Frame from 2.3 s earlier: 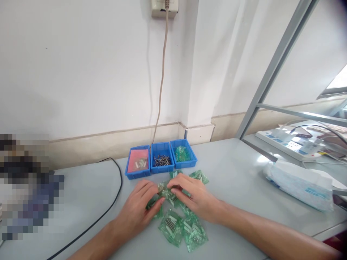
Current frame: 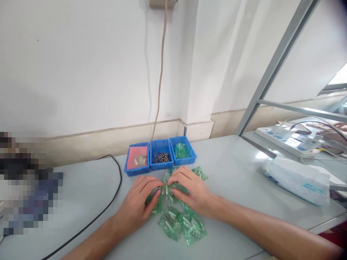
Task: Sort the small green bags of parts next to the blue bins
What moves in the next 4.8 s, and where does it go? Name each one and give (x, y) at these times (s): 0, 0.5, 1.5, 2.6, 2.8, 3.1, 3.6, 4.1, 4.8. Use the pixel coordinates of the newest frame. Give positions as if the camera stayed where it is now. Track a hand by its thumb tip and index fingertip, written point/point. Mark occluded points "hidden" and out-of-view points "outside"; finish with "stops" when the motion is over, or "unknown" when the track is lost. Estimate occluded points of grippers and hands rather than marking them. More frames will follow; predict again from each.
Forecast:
left hand: (158, 192)/(164, 188) (158, 193)/(165, 190) (160, 194)/(166, 191) (162, 196)/(166, 193) (165, 201)/(167, 194) (166, 203)/(167, 195) (161, 198)/(167, 195) stops
right hand: (173, 189)/(170, 187) (173, 189)/(170, 187) (173, 189)/(169, 188) (171, 192)/(169, 194) stops

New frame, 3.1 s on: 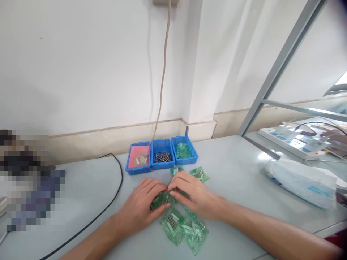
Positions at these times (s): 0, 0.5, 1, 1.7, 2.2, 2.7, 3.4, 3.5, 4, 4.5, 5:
left hand: (167, 203)/(168, 194) (162, 197)/(168, 195) (163, 199)/(168, 195) (164, 199)/(168, 196) (165, 200)/(167, 199) (163, 196)/(168, 194) (165, 199)/(165, 197) (165, 198)/(165, 197) (164, 197)/(164, 197) (165, 199)/(164, 197) (165, 200)/(163, 201)

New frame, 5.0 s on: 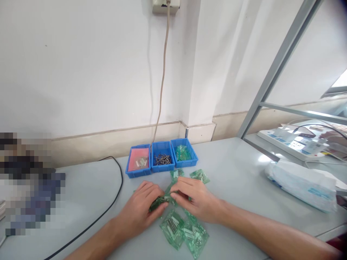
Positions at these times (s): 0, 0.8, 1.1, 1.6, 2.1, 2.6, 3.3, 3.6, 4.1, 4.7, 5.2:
right hand: (174, 195)/(173, 197) (173, 195)/(173, 198) (174, 194)/(172, 196) (174, 194)/(172, 196) (174, 194)/(172, 196) (174, 194)/(173, 197) (174, 195)/(173, 198) (172, 197)/(173, 199) (172, 197)/(173, 199) (172, 198)/(173, 201) (170, 201)/(170, 203)

